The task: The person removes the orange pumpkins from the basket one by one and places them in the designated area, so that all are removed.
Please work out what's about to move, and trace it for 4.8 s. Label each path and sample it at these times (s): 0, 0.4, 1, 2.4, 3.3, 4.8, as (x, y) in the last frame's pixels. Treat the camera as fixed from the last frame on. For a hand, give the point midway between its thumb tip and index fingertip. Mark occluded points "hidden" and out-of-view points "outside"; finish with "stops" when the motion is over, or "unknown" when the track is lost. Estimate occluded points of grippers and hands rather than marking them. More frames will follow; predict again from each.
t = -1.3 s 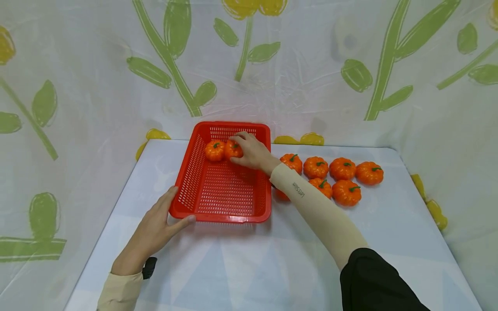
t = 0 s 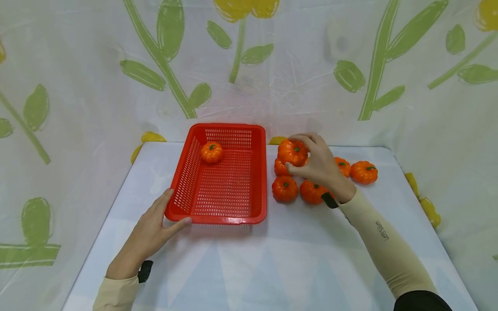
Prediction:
small orange pumpkin: (293, 153) (345, 160) (378, 170) (372, 194) stops
right hand: (288, 152) (341, 158) (376, 167) (368, 191) (366, 191) (262, 149)

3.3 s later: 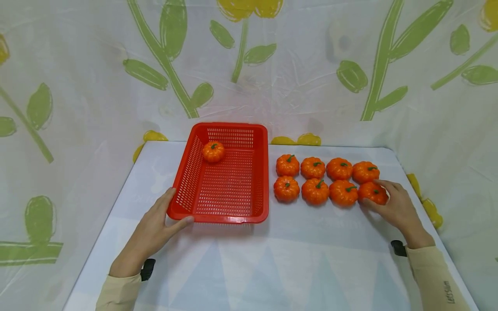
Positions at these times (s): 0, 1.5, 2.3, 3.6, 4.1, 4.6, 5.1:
small orange pumpkin: (213, 152) (213, 152) (213, 152) (213, 151) (212, 151) (209, 147) (207, 141)
right hand: (368, 191) (264, 149) (217, 123) (208, 149) (207, 151) (205, 146) (202, 141)

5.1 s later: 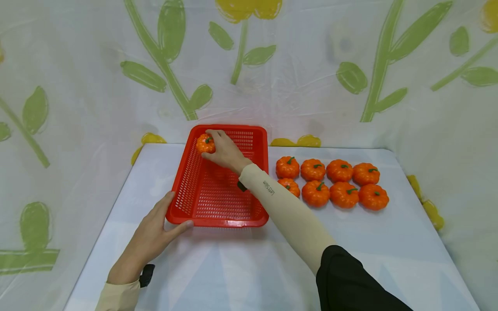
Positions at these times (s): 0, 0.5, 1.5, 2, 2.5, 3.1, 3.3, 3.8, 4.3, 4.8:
small orange pumpkin: (206, 143) (205, 141) (226, 144) (249, 149) (273, 160) (308, 180) (317, 190) (311, 208) (297, 217) (290, 223)
right hand: (202, 143) (200, 141) (221, 143) (244, 149) (269, 160) (304, 182) (313, 191) (308, 210) (294, 220) (286, 225)

